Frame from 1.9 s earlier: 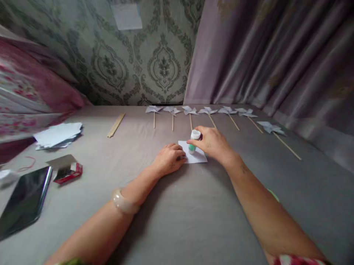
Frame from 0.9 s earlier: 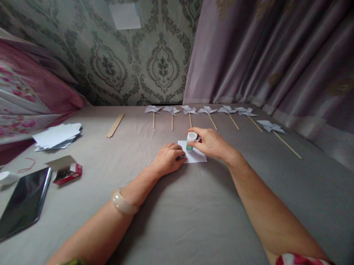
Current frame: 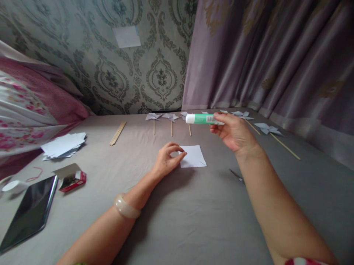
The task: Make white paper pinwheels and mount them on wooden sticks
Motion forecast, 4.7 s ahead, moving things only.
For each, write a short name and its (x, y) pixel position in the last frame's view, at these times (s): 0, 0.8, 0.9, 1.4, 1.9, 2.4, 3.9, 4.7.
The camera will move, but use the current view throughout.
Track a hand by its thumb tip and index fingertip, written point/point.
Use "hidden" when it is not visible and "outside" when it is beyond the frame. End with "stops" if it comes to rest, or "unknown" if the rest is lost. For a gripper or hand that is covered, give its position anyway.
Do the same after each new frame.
green and white glue stick: (204, 119) (162, 139) (135, 141) (116, 149) (100, 156) stops
white paper pinwheel sheet: (192, 156) (192, 156) (192, 156) (192, 156) (191, 157) (188, 162) stops
left hand: (186, 154)/(185, 154) (170, 143)/(166, 144) (144, 145)/(141, 147) unknown
right hand: (212, 116)/(213, 116) (176, 143)/(170, 150) (178, 146)/(173, 152) (199, 167)/(199, 166) (198, 168)/(195, 168) (201, 171)/(198, 174) (195, 168)/(194, 167) (195, 168)/(191, 168)

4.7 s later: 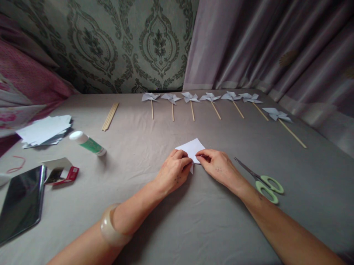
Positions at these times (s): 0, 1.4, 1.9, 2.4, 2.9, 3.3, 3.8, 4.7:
left hand: (192, 164)/(195, 166) (191, 165)/(194, 168) (195, 171)/(193, 173) (189, 166)/(188, 167) (192, 167)/(189, 165) (182, 160)/(182, 160) (178, 154)/(181, 156) (178, 152)/(182, 154)
right hand: (199, 156)/(194, 157) (198, 153)/(198, 160) (198, 153)/(198, 159) (211, 156)/(205, 150) (211, 165)/(206, 156) (207, 171)/(198, 164) (203, 167)/(196, 164) (201, 165)/(197, 162)

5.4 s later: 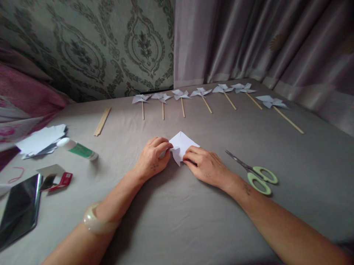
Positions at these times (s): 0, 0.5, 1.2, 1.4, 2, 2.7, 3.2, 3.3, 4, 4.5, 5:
left hand: (169, 150)/(174, 149) (177, 157)/(179, 156) (177, 158)/(180, 157) (177, 158)/(181, 156) (177, 158)/(181, 156) (177, 159)/(182, 156) (177, 159)/(182, 156) (177, 159)/(181, 156) (178, 159)/(180, 157) (174, 156)/(176, 156) (177, 158)/(177, 159)
right hand: (185, 161)/(184, 163) (185, 161)/(184, 164) (186, 155)/(183, 156) (186, 152)/(183, 153) (185, 149)/(181, 150) (183, 149)/(178, 151) (183, 150)/(178, 151) (183, 150)/(177, 151) (183, 149)/(179, 152) (183, 145)/(179, 149) (182, 145)/(180, 149)

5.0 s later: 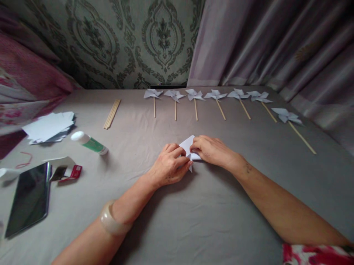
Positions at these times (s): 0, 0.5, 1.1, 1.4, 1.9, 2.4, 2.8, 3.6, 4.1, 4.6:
white paper pinwheel sheet: (189, 150) (194, 151) (197, 150) (197, 152) (198, 153) (198, 153) (196, 152) (194, 153) stops
left hand: (192, 164)/(190, 164) (193, 169)/(188, 168) (185, 158)/(185, 155) (182, 156)/(185, 151) (181, 164)/(192, 160) (183, 165)/(192, 164) stops
right hand: (195, 150)/(191, 153) (206, 145)/(199, 145) (213, 162)/(205, 157) (208, 170)/(199, 166) (203, 176)/(194, 174) (201, 175)/(194, 173) (200, 170)/(196, 168) (202, 159)/(195, 156) (200, 159)/(191, 154) (199, 157)/(191, 154)

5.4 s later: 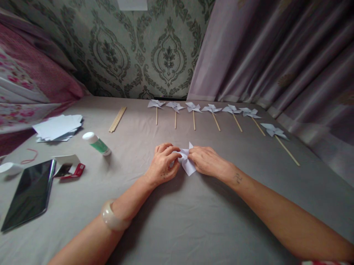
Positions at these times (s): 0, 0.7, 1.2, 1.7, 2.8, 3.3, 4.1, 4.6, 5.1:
green and white glue stick: (97, 144) (97, 144) (97, 144) (97, 144) (97, 144) (96, 144) (191, 153) (213, 147) (199, 151)
left hand: (177, 160)/(183, 158) (171, 154)/(177, 153) (173, 156)/(178, 156) (180, 169)/(189, 165) (134, 151)/(131, 153) (106, 146)/(97, 146) (200, 159)/(196, 157) (184, 161)/(184, 159) (182, 164)/(185, 161)
right hand: (194, 160)/(190, 163) (202, 151)/(197, 150) (198, 171)/(195, 171) (194, 172)/(192, 172) (207, 158)/(214, 171) (201, 162)/(208, 174) (200, 161)/(196, 156) (215, 148)/(217, 142) (198, 154)/(196, 146)

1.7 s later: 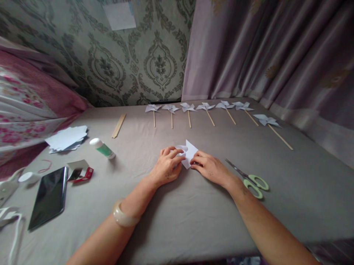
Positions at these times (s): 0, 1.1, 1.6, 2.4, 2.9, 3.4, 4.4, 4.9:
green and white glue stick: (103, 149) (103, 149) (102, 149) (186, 147) (205, 139) (193, 145) (189, 147) (189, 145)
left hand: (179, 164)/(187, 160) (136, 151)/(133, 153) (111, 150)/(102, 151) (194, 151)/(191, 151) (181, 157)/(182, 154) (181, 159)/(184, 156) stops
right hand: (192, 166)/(190, 166) (201, 150)/(209, 161) (195, 153)/(203, 164) (193, 153)/(191, 149) (206, 141)/(209, 135) (193, 147)/(191, 141) (194, 150)/(184, 146) (192, 147)/(183, 143)

